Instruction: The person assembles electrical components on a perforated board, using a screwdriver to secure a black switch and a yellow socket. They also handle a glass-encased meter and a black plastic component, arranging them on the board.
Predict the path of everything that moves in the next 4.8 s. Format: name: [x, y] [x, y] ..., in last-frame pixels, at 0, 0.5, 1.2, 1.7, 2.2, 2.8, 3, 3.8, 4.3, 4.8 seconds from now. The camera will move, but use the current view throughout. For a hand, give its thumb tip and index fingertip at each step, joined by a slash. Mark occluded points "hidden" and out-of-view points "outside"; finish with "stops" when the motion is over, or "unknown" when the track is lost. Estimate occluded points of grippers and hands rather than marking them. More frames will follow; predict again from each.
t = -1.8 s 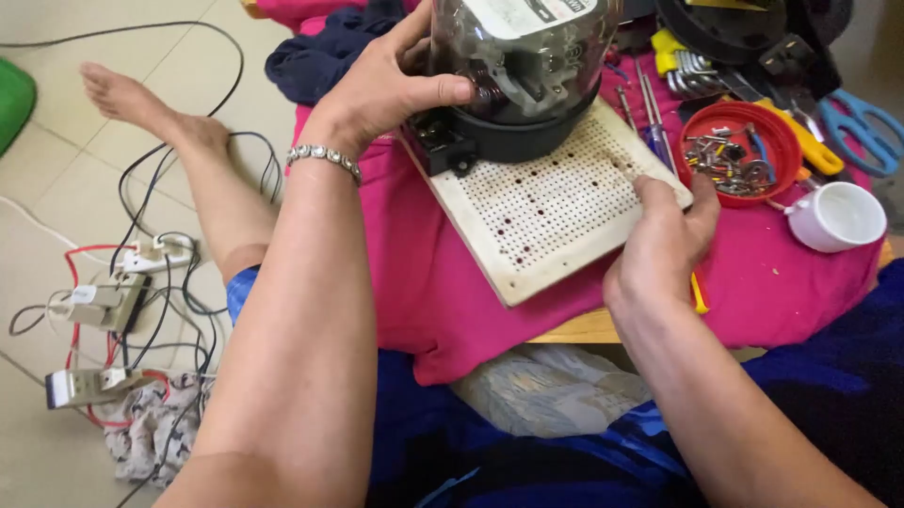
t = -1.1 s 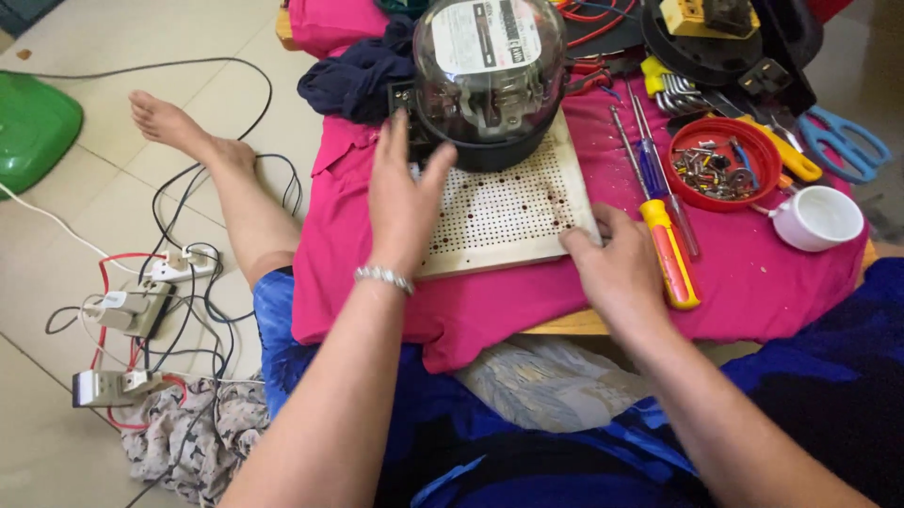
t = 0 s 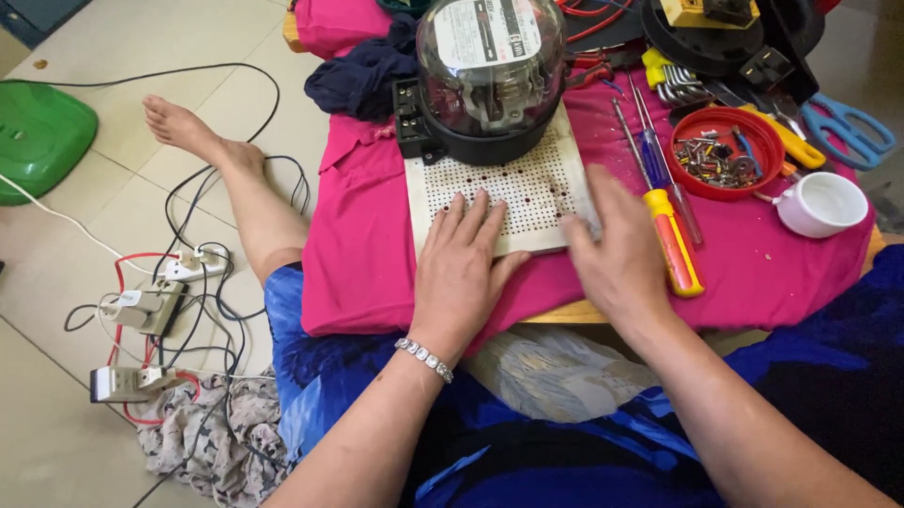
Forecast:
yellow socket strip: [702, 11] [702, 11] [690, 20] [685, 17] [602, 147] [614, 145] stops
black plastic base plate: [727, 8] [727, 8] hidden hidden [594, 99] [609, 114] stops
black switch with white label: [764, 68] [764, 68] [764, 68] [764, 68] [764, 68] [770, 74] [783, 72] [571, 188] [502, 198] [526, 192]
left hand: [530, 254]/[500, 201] [560, 214]/[537, 164] [567, 204]/[548, 162] [566, 206]/[548, 163] [567, 209]/[550, 165] [570, 209]/[552, 166] [569, 211]/[554, 166] [540, 232]/[533, 158] [508, 228]/[480, 187] [524, 221]/[510, 173]
right hand: [565, 222]/[585, 171] [612, 164]/[626, 136] [662, 11]/[690, 23] [672, 18]/[696, 14] [572, 172]/[586, 136] [751, 89]/[785, 49] [769, 78]/[776, 96] [571, 215]/[566, 157] [573, 219]/[580, 167] [578, 214]/[569, 183]

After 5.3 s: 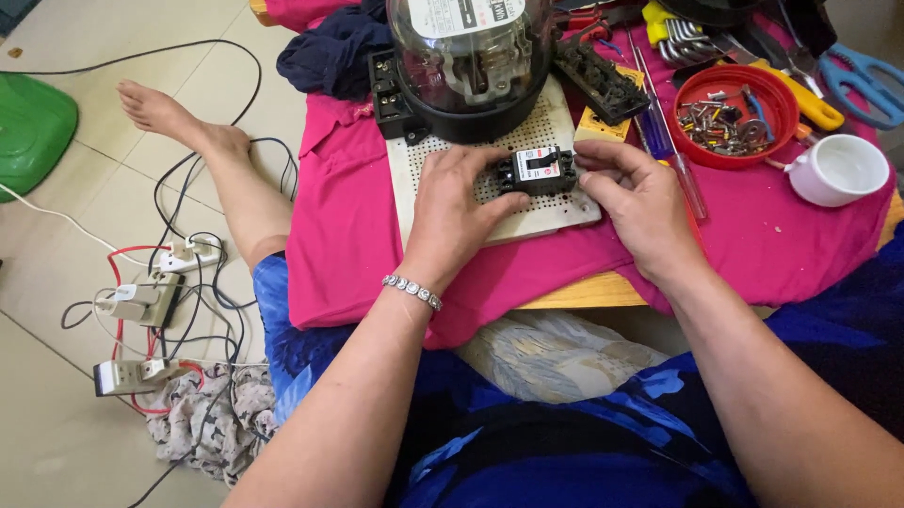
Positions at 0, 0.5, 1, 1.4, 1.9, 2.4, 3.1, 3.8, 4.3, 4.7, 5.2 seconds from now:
black switch with white label: [537, 169] [535, 165] [536, 173] [532, 160] [537, 166] [511, 138] [502, 129] [531, 158] [526, 162] [547, 148] [531, 170]
left hand: [527, 199]/[507, 151] [526, 202]/[503, 157] [524, 197]/[508, 149] [526, 189]/[500, 147] [527, 196]/[505, 151] [510, 168]/[475, 131] [502, 160]/[467, 125] [525, 168]/[486, 128] [437, 143]/[468, 135] [411, 137]/[451, 131] [483, 159]/[478, 133]
right hand: [581, 181]/[576, 146] [582, 177]/[578, 149] [579, 200]/[571, 135] [585, 185]/[581, 127] [602, 170]/[593, 128] [603, 170]/[592, 127] [602, 170]/[589, 128] [597, 171]/[587, 130] [545, 194]/[567, 124] [571, 176]/[587, 129] [555, 199]/[562, 149]

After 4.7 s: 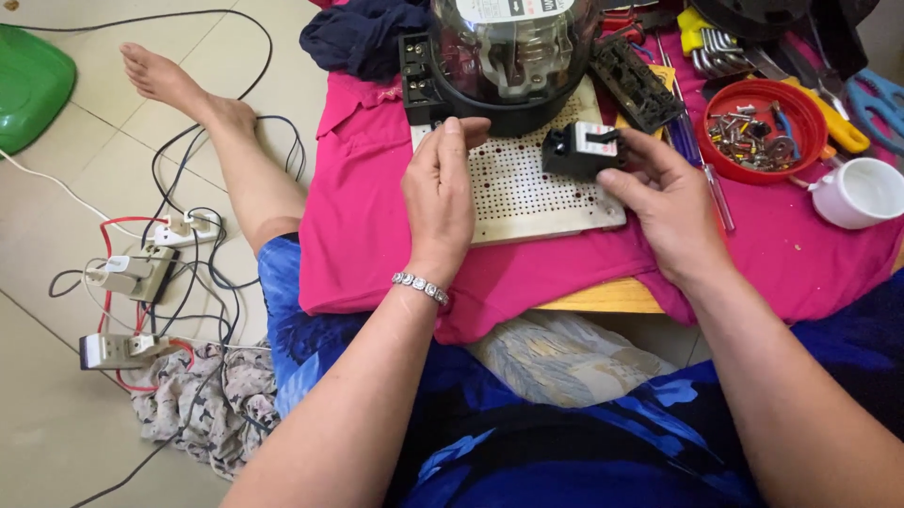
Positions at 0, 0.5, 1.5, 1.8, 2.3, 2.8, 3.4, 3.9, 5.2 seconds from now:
black switch with white label: [583, 150] [565, 171] [567, 165] stops
left hand: [450, 124]/[489, 122] [521, 154]/[516, 127] [556, 173]/[519, 114] [433, 125]/[469, 114] [387, 122]/[446, 105] [524, 213]/[535, 194] [555, 198]/[538, 134] [545, 195]/[533, 138] [544, 194]/[534, 138]
right hand: [601, 180]/[621, 134] [583, 202]/[594, 152] [587, 198]/[603, 141] stops

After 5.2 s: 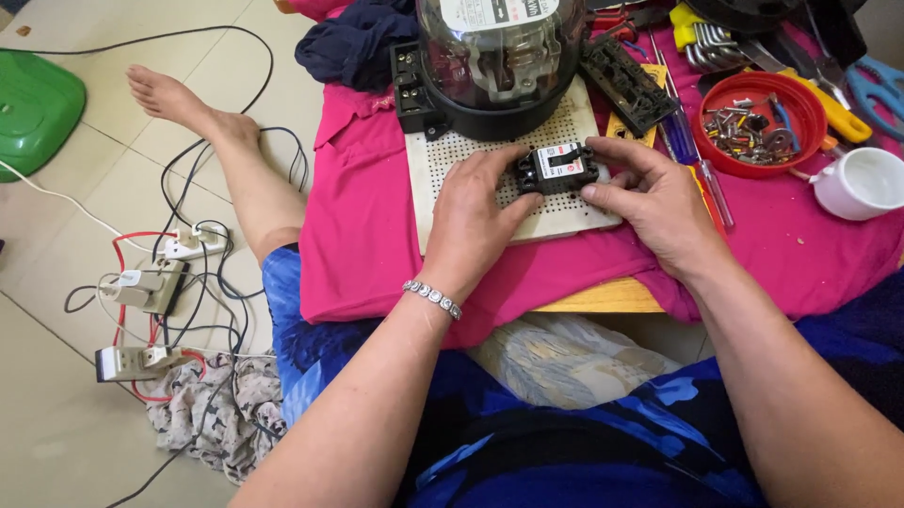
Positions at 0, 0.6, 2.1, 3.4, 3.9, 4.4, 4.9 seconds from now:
right hand: [580, 198]/[594, 145] [578, 198]/[591, 148] [607, 203]/[590, 143] [605, 200]/[591, 143] [607, 198]/[591, 141] [648, 134]/[671, 102] [621, 135]/[683, 86]

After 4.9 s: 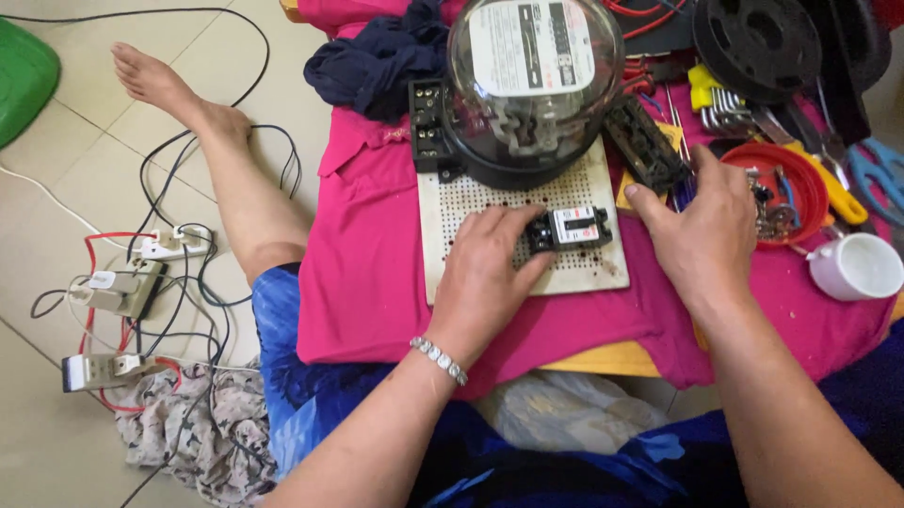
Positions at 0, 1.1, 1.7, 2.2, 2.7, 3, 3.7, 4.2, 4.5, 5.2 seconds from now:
black plastic base plate: [647, 144] [674, 112] [682, 109] [698, 121] stops
right hand: [635, 193]/[703, 152] [658, 149]/[717, 131] [687, 165]/[713, 147] [671, 197]/[688, 187] [775, 221]/[774, 216] [774, 230]/[767, 221] [760, 230]/[761, 220] [759, 227]/[758, 218] [771, 230]/[762, 219] [778, 245]/[750, 224]

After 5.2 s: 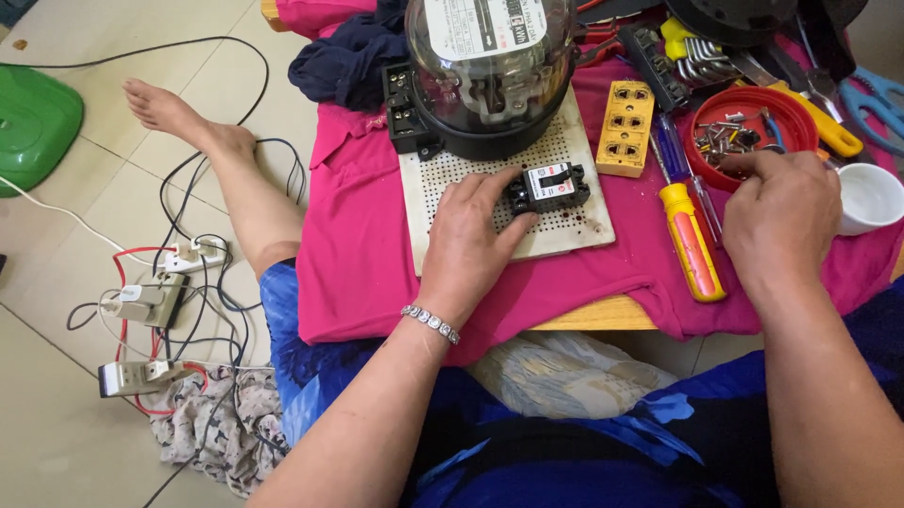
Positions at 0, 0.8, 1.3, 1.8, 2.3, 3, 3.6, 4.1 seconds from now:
small metal screw: hidden hidden hidden hidden hidden [714, 153] [645, 168] [631, 196]
right hand: [765, 183]/[736, 167] [743, 157]/[738, 149] [810, 145]/[805, 127] [803, 151]/[800, 147] [730, 143]/[737, 136] [732, 160]/[737, 142] [665, 171]/[660, 154] [646, 194]/[640, 180]

